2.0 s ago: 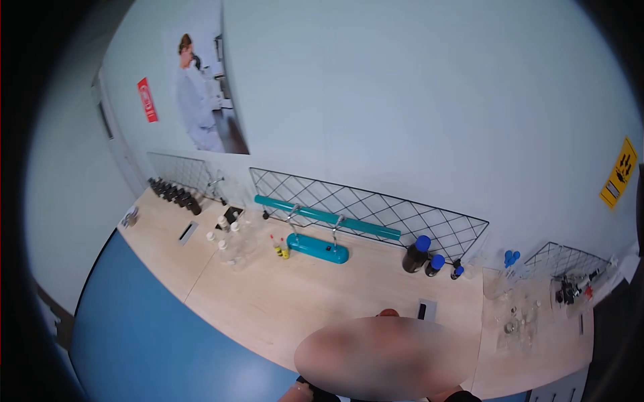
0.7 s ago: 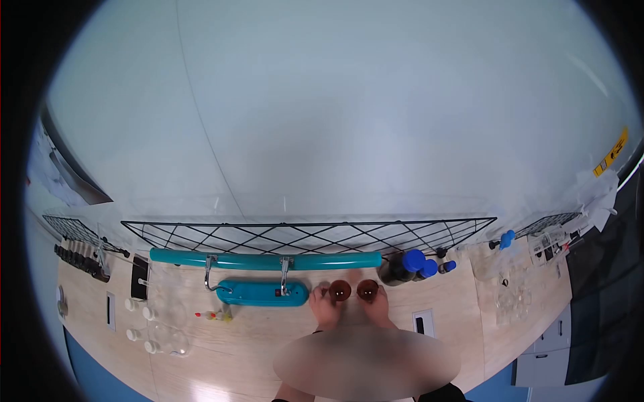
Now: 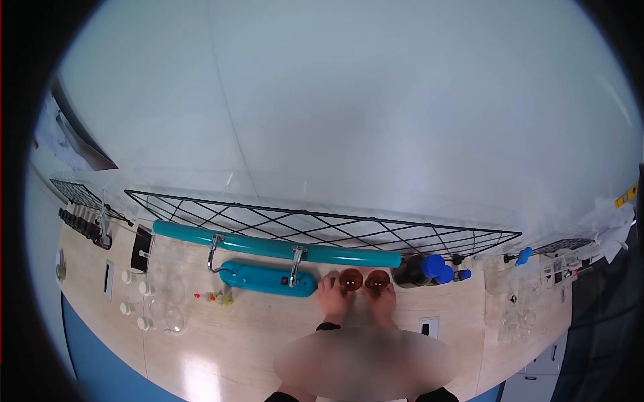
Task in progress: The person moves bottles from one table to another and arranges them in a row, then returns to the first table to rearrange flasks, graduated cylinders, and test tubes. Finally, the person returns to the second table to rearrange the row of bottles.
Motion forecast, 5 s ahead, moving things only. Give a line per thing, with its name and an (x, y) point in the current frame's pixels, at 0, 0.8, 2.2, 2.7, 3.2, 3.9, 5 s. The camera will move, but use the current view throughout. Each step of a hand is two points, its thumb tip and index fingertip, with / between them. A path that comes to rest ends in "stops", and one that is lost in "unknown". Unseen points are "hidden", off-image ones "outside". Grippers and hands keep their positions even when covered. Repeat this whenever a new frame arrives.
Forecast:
beaker of red-bulb droppers: hidden hidden (565, 277) (565, 277) (565, 277) (565, 277) (575, 293)
left hand: (348, 291)/(342, 277) (350, 326)/(330, 302) unknown
right hand: (362, 290)/(375, 282) (361, 355)/(376, 338) unknown

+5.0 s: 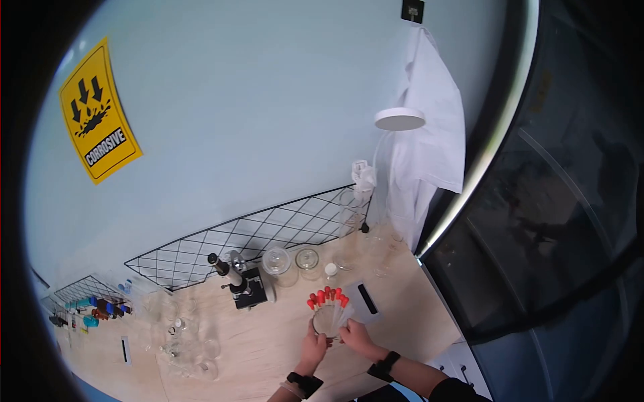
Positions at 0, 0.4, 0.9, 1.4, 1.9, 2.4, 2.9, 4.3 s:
beaker of red-bulb droppers: (328, 314) (405, 301) (414, 287) stops
clear bottle with white cap: (331, 273) (331, 273) (331, 273) (331, 273) (331, 273) (333, 276) (337, 279) (254, 366)
left hand: (321, 335)/(312, 318) (399, 320)/(389, 305) (410, 303)/(396, 292) (409, 302)/(391, 294) (344, 337)/(342, 334) (328, 353)/(328, 349) (314, 351)/(314, 348) (264, 375)/(245, 363)
right hand: (341, 327)/(342, 329) (416, 313)/(415, 314) (422, 299)/(419, 300) (425, 294)/(420, 293) (391, 307)/(390, 300) (330, 284)/(339, 265) (328, 284)/(336, 271) (250, 380)/(243, 359)

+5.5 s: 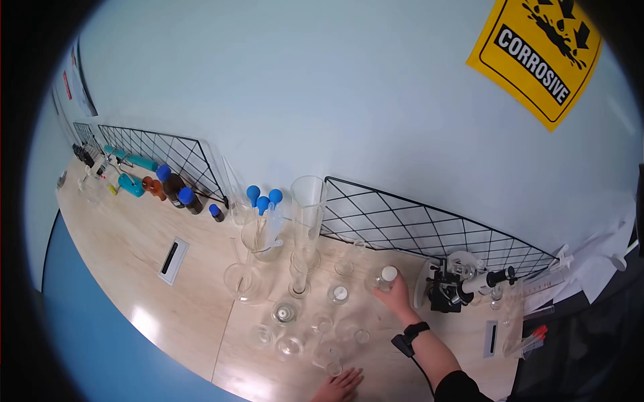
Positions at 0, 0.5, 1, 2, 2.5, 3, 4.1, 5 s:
clear conical flask: (329, 358) (329, 358) (329, 358) (329, 358) (324, 354) (333, 356) (479, 322) (483, 322)
clear conical flask: (353, 331) (353, 331) (353, 331) (353, 331) (359, 333) (366, 340) (494, 324) (491, 322)
left hand: (356, 394)/(362, 376) (356, 394)/(361, 377) (356, 396)/(363, 379) outside (334, 376)/(322, 351) (341, 380)/(336, 356) (478, 331)/(473, 315) (477, 328)/(470, 313)
right hand: (374, 290)/(387, 267) (372, 287)/(392, 264) (400, 349)/(405, 340) outside/(374, 401) (352, 347)/(372, 326) (359, 348)/(373, 337) (498, 327)/(502, 319) (490, 327)/(497, 317)

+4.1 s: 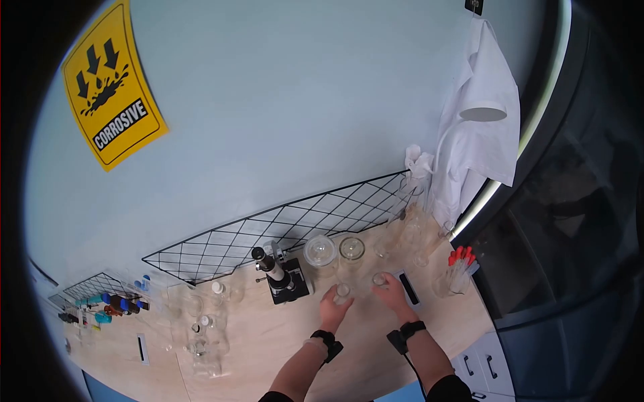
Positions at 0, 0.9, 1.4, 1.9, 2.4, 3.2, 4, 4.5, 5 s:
small clear glass flask: (198, 367) (198, 367) (198, 367) (198, 367) (198, 367) (193, 370) (212, 391) (248, 387) (311, 358)
small clear glass flask: (209, 369) (209, 369) (209, 369) (209, 369) (209, 369) (206, 371) (231, 392) (284, 389) (356, 352)
left hand: (352, 299)/(338, 286) (353, 296)/(337, 284) (337, 327)/(318, 308) (243, 395)/(240, 391) (195, 390)/(174, 379) (197, 377)/(186, 367) (221, 399)/(211, 387) (261, 395)/(249, 379) (323, 364)/(305, 351)
right hand: (371, 287)/(377, 275) (372, 288)/(378, 272) (375, 319)/(380, 304) (274, 381)/(276, 377) (207, 389)/(205, 370) (203, 382)/(208, 366) (226, 400)/(235, 385) (276, 396)/(297, 382) (347, 357)/(366, 337)

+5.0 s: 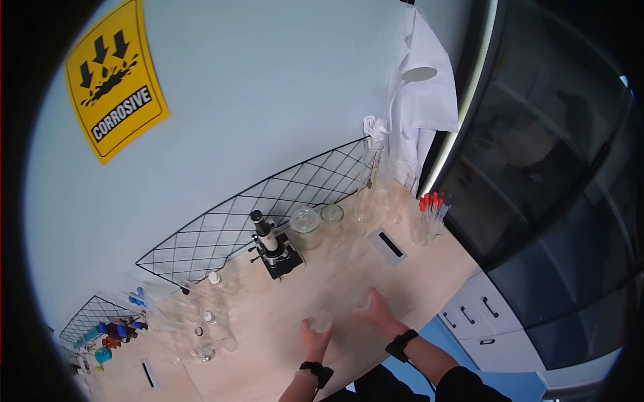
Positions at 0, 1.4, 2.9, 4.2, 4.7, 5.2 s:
small clear glass flask: (320, 322) (353, 281) (354, 273) stops
small clear glass flask: (360, 303) (377, 264) stops
glass alcohol lamp: (205, 352) (205, 352) (204, 351) (227, 363) (233, 370) (232, 370)
clear flask with side arm: (228, 343) (228, 343) (227, 343) (239, 303) (236, 302) (233, 303)
left hand: (333, 326)/(312, 319) (364, 281)/(340, 277) (213, 359)/(193, 357) (236, 364)/(218, 364) (242, 371)/(222, 369) (244, 375)/(222, 370)
right hand: (353, 311)/(366, 288) (375, 277)/(378, 249) (228, 351)/(226, 333) (238, 310)/(240, 297) (235, 310)/(240, 295) (258, 338)/(253, 318)

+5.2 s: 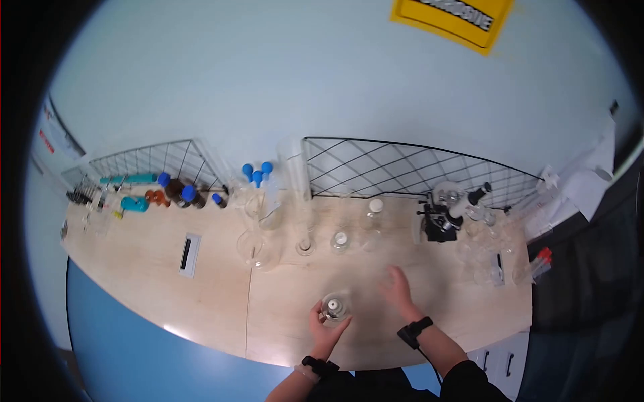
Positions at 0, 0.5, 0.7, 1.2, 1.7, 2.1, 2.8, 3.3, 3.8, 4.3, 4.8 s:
glass alcohol lamp: (335, 307) (383, 316) (393, 313) (409, 259) (397, 233) (397, 224) (395, 216) stops
left hand: (349, 319)/(322, 302) (387, 330)/(369, 305) (397, 327)/(379, 301) (380, 322)/(362, 300) (356, 323)/(345, 305) (355, 324)/(345, 306) (354, 325)/(344, 305) (353, 325)/(343, 306) (353, 325)/(345, 309) outside/(285, 396) outside/(223, 401)
right hand: (378, 287)/(387, 265) (377, 334)/(392, 299) (388, 327)/(400, 298) (400, 267)/(415, 251) (389, 240)/(403, 227) (388, 229)/(405, 218) (386, 221)/(403, 211) (388, 229)/(405, 216) (395, 287)/(400, 273) (313, 341)/(320, 328) (241, 281)/(261, 261)

